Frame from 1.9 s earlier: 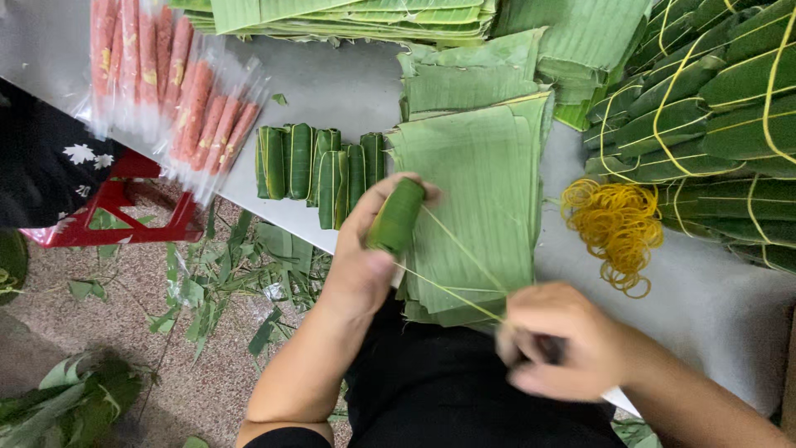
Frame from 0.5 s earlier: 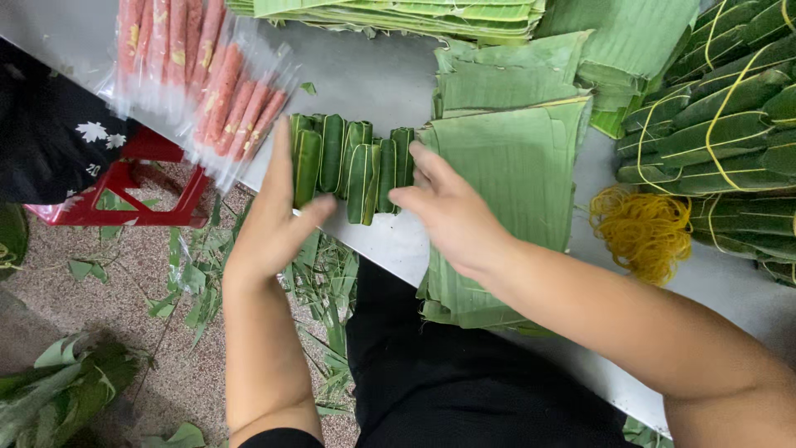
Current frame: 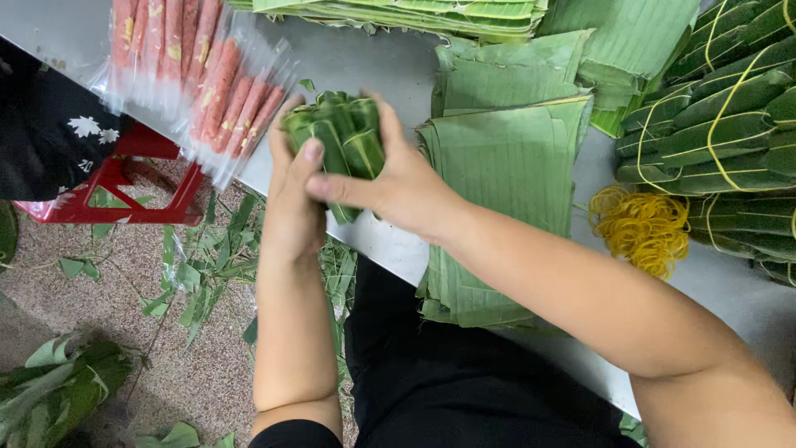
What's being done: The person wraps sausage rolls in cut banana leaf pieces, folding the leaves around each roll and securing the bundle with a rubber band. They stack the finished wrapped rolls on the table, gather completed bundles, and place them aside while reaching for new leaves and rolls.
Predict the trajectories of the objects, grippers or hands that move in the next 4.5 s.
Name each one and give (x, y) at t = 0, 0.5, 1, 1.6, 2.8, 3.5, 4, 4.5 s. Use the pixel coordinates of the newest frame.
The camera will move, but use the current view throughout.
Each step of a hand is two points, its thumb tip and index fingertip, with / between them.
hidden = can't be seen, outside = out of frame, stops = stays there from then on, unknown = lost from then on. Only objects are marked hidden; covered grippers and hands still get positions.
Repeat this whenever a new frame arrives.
bunch of leaf-wrapped rolls: (336, 139) (499, 229) (466, 263) (359, 292) (366, 281) (366, 277) (367, 274) (360, 286)
yellow rubber band: hidden hidden hidden hidden (519, 226) (428, 279) (371, 312) (337, 256)
left hand: (314, 144)/(296, 98) (497, 334)/(453, 154) (474, 285)/(428, 195) (402, 311)/(314, 281) (398, 309)/(314, 264) (385, 298)/(354, 256) (403, 299)/(317, 257) (410, 292)/(321, 275)
right hand: (315, 187)/(357, 94) (488, 309)/(555, 139) (475, 288)/(458, 184) (418, 284)/(373, 232) (534, 244)/(542, 231) (310, 284)/(306, 267) (414, 328)/(412, 329) (371, 240)/(362, 239)

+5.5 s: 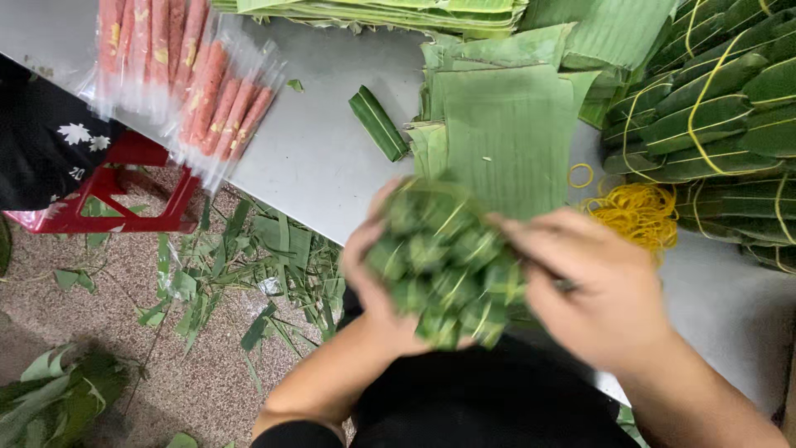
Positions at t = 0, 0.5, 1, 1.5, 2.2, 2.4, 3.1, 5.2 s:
bunch of leaf-wrapped rolls: (448, 261) (517, 221) hidden hidden hidden hidden hidden hidden
banana leaf wrapper: hidden hidden hidden outside outside (363, 7) (393, 144) (331, 130)
left hand: (483, 324)/(382, 225) (504, 280)/(469, 187) (517, 290)/(526, 225) (507, 280)/(504, 246) (205, 62)/(301, 46) outside (245, 157)/(260, 142) (353, 208)/(373, 209)
right hand: (534, 260)/(511, 228) (485, 275)/(548, 187) (613, 301)/(697, 255) (626, 209)/(649, 178) outside (464, 44)/(464, 42) (488, 173)/(463, 139) (428, 26)/(435, 6)

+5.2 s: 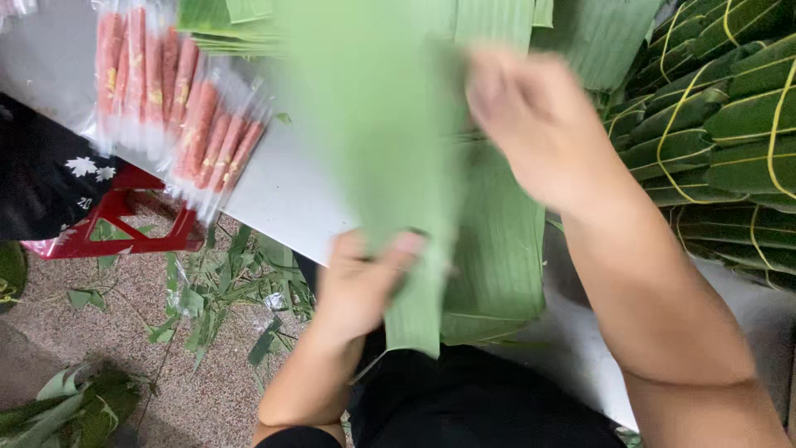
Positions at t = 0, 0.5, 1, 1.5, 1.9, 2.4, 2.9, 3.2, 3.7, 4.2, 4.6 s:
banana leaf wrapper: (379, 162) (459, 310) (321, 203) (372, 197) (379, 199) (390, 189) (399, 195) (400, 184) (400, 169) (392, 209) (411, 225)
pink sausage in plastic: hidden (198, 146) (198, 146) (209, 145) (385, 244) (423, 236) hidden hidden hidden hidden hidden
left hand: (405, 239)/(421, 237) (469, 272)/(485, 259) (213, 188)/(205, 174) (191, 149)/(178, 142) (334, 229)/(350, 220) (387, 247)/(375, 223) (399, 250)/(398, 227) (399, 225)/(398, 205) (403, 219)/(406, 206) (413, 271)/(408, 235) (420, 301)/(426, 264)
right hand: (503, 76)/(503, 52) (452, 297)/(465, 242) (337, 231)/(331, 210) (367, 262)/(346, 245) (401, 249)/(411, 243) (416, 251)/(419, 227) (427, 250)/(425, 228) (424, 227)/(418, 209) (435, 195)/(420, 173) (433, 246)/(420, 224) (261, 299)/(229, 235)

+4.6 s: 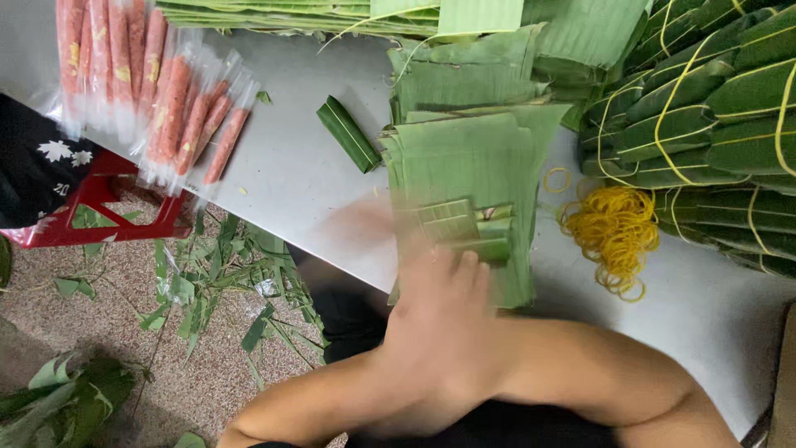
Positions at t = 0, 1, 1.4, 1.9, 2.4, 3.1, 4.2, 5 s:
banana leaf wrapper: (463, 231) (465, 224) (471, 197) (468, 148) (467, 236) (507, 263) (538, 307) (506, 283)
left hand: (473, 317)/(480, 276) (465, 250)/(461, 225) (465, 222)/(460, 198) (456, 183)/(457, 138) (483, 258)/(480, 214) (497, 321)/(490, 226) (499, 328)/(547, 263) (502, 344)/(485, 225)
right hand: (342, 362)/(302, 280) (486, 259)/(480, 224) (481, 222)/(479, 198) (485, 179)/(480, 136) (496, 252)/(490, 194) (514, 322)/(509, 245) (548, 275)/(535, 260) (578, 202)/(582, 198)

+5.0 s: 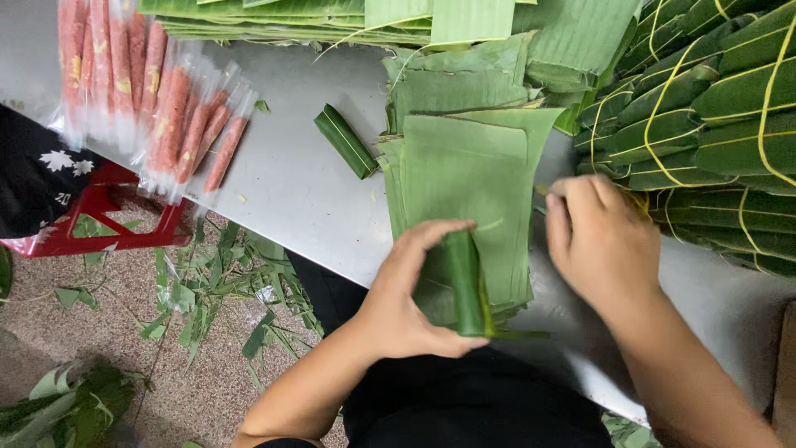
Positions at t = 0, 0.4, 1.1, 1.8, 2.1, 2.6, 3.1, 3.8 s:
banana leaf wrapper: (468, 281) (460, 329) (353, 197) (459, 265) (432, 305) (274, 173) stops
yellow rubber band: (542, 190) (510, 267) (417, 255) (441, 265) (418, 299) (268, 175) stops
banana leaf strips: hidden hidden (387, 10) (387, 10) (387, 10) (395, 43) (267, 121) (193, 142)
left hand: (477, 341)/(457, 228) (456, 377)/(473, 256) (380, 247)/(384, 174) (480, 312)/(445, 208) (419, 361)/(441, 249) (332, 189)/(276, 133) (330, 174)/(326, 145) (241, 173)/(252, 186)
right hand: (548, 205)/(552, 201) (514, 273)/(494, 280) (488, 359)/(480, 335) (470, 302)/(458, 243) (465, 260)/(448, 263) (401, 155)/(394, 113) (496, 15)/outside (436, 175)/(441, 181)

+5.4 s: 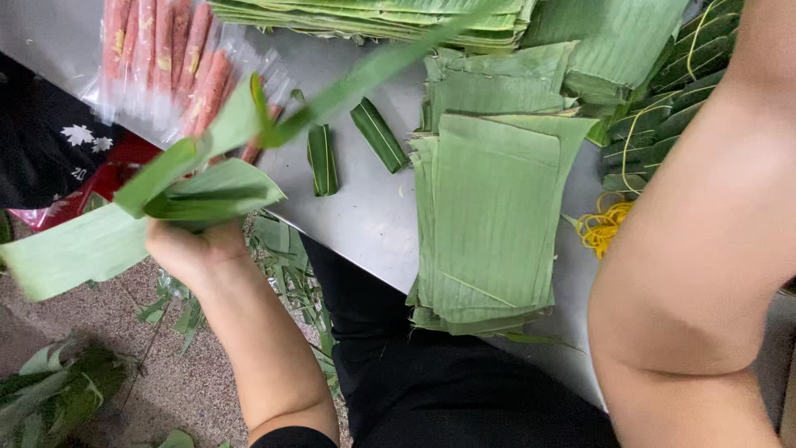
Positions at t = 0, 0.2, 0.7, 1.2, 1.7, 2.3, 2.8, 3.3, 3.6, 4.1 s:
banana leaf strips: (174, 199) (193, 197) (225, 171) (436, 143) (468, 309) (477, 208) (479, 217) (476, 210) (477, 201) (475, 201)
pink sausage in plastic: (261, 134) (261, 134) (261, 134) (261, 134) (261, 134) (271, 123) (445, 240) (487, 249) hidden hidden
left hand: (154, 200)/(165, 167) (230, 187)/(237, 170) (268, 199)/(265, 164) (407, 232)/(416, 222) (473, 281)/(487, 262) (272, 132)/(255, 113) (417, 234)/(432, 221) (463, 266)/(453, 251) (467, 267)/(483, 235) (476, 247)/(470, 223)
right hand: outside outside (326, 157)/(335, 113) (429, 178)/(419, 163) (474, 271)/(496, 254) (484, 275)/(461, 249) (498, 269)/(501, 262) (508, 269)/(515, 254) (495, 262)/(495, 236) (501, 248)/(501, 231)

